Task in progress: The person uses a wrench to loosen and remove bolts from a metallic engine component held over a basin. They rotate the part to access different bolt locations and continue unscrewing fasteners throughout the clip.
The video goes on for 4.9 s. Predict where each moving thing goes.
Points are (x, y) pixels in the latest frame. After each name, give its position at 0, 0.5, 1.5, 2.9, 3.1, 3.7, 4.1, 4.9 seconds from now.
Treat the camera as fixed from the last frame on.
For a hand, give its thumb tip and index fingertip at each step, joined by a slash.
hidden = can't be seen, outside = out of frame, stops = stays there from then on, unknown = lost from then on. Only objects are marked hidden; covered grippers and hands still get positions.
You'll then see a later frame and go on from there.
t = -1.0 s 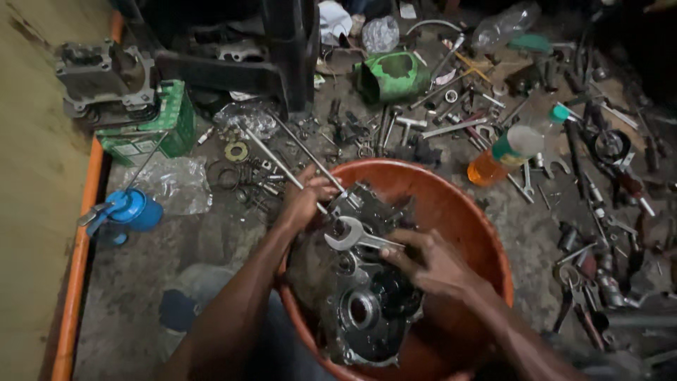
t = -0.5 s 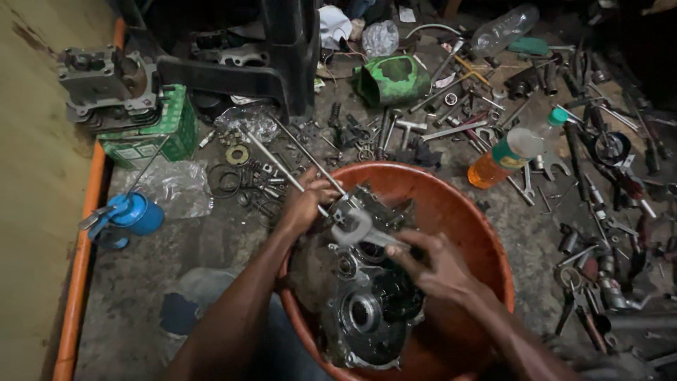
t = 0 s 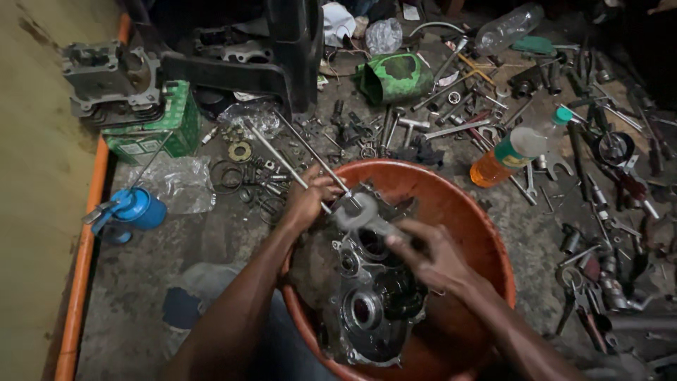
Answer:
large silver open-end wrench: (376, 222) (363, 238) (366, 264) (383, 245) (365, 279) (382, 254) (377, 269) (365, 278)
right hand: (392, 243)/(391, 237) (388, 257)/(384, 248) (389, 278)/(384, 271) (398, 267)/(395, 260) (389, 292)/(385, 280) (395, 270)/(390, 263) (393, 281)/(388, 270) (386, 293)/(383, 283)

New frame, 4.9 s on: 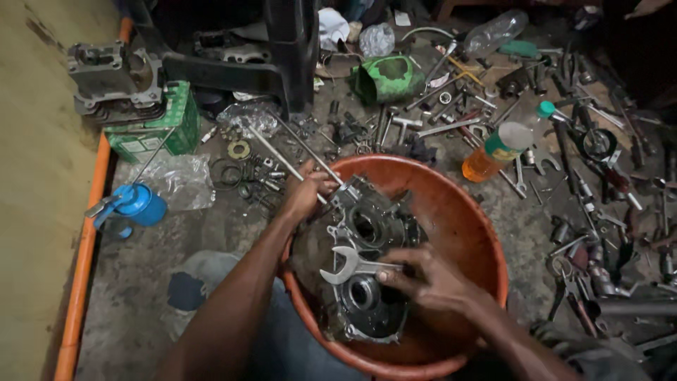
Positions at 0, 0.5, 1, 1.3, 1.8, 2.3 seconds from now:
large silver open-end wrench: (362, 267) (366, 270) (375, 276) (383, 271) (373, 280) (368, 282)
right hand: (382, 279)/(379, 271) (388, 276)/(383, 271) (391, 284)/(385, 277) stops

